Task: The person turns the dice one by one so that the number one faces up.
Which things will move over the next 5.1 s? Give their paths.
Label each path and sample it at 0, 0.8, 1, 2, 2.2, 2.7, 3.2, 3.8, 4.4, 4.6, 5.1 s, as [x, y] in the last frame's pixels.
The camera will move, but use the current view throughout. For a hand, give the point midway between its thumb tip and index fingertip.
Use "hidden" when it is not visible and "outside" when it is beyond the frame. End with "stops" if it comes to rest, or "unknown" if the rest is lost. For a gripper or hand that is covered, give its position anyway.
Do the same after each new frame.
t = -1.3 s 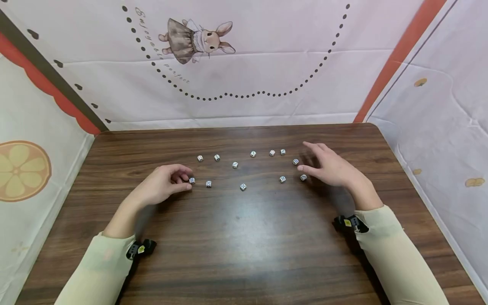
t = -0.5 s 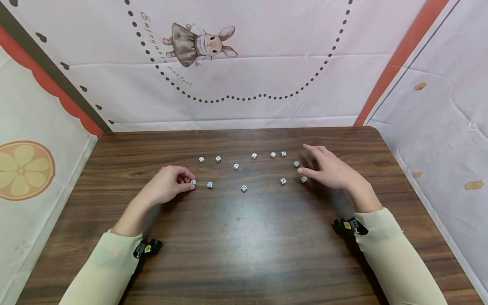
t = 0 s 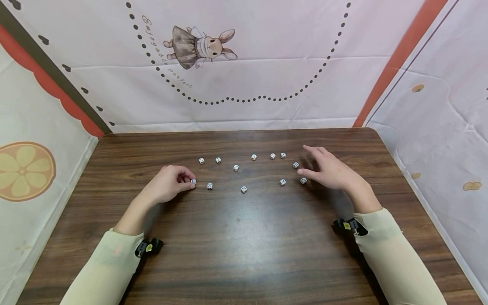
right hand: [299, 158] [299, 162] [296, 163] [292, 167] stops

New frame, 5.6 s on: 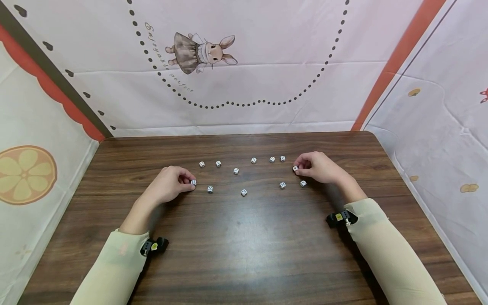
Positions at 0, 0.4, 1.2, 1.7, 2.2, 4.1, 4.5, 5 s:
right hand: [293, 170] [293, 170] [279, 159] stops

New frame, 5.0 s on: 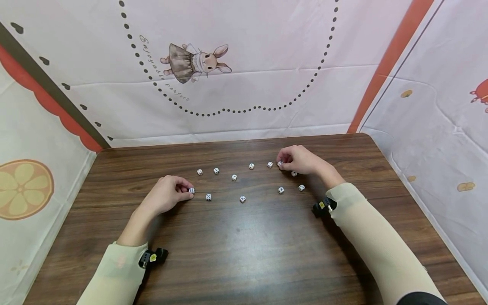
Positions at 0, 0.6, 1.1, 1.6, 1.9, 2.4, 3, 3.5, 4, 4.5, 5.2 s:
right hand: [277, 166] [277, 166] [278, 165] [275, 166] [276, 166] [276, 165] [276, 166] [280, 164] [289, 168] [296, 178] [298, 187]

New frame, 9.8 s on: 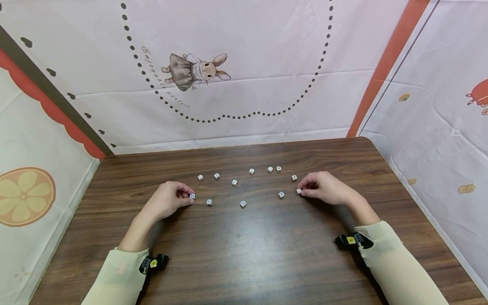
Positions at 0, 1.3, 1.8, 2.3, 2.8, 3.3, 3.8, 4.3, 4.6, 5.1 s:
right hand: [298, 192] [296, 193] [295, 194] [297, 193] [297, 193] [297, 186] [279, 166] [268, 166] [266, 169] [264, 168]

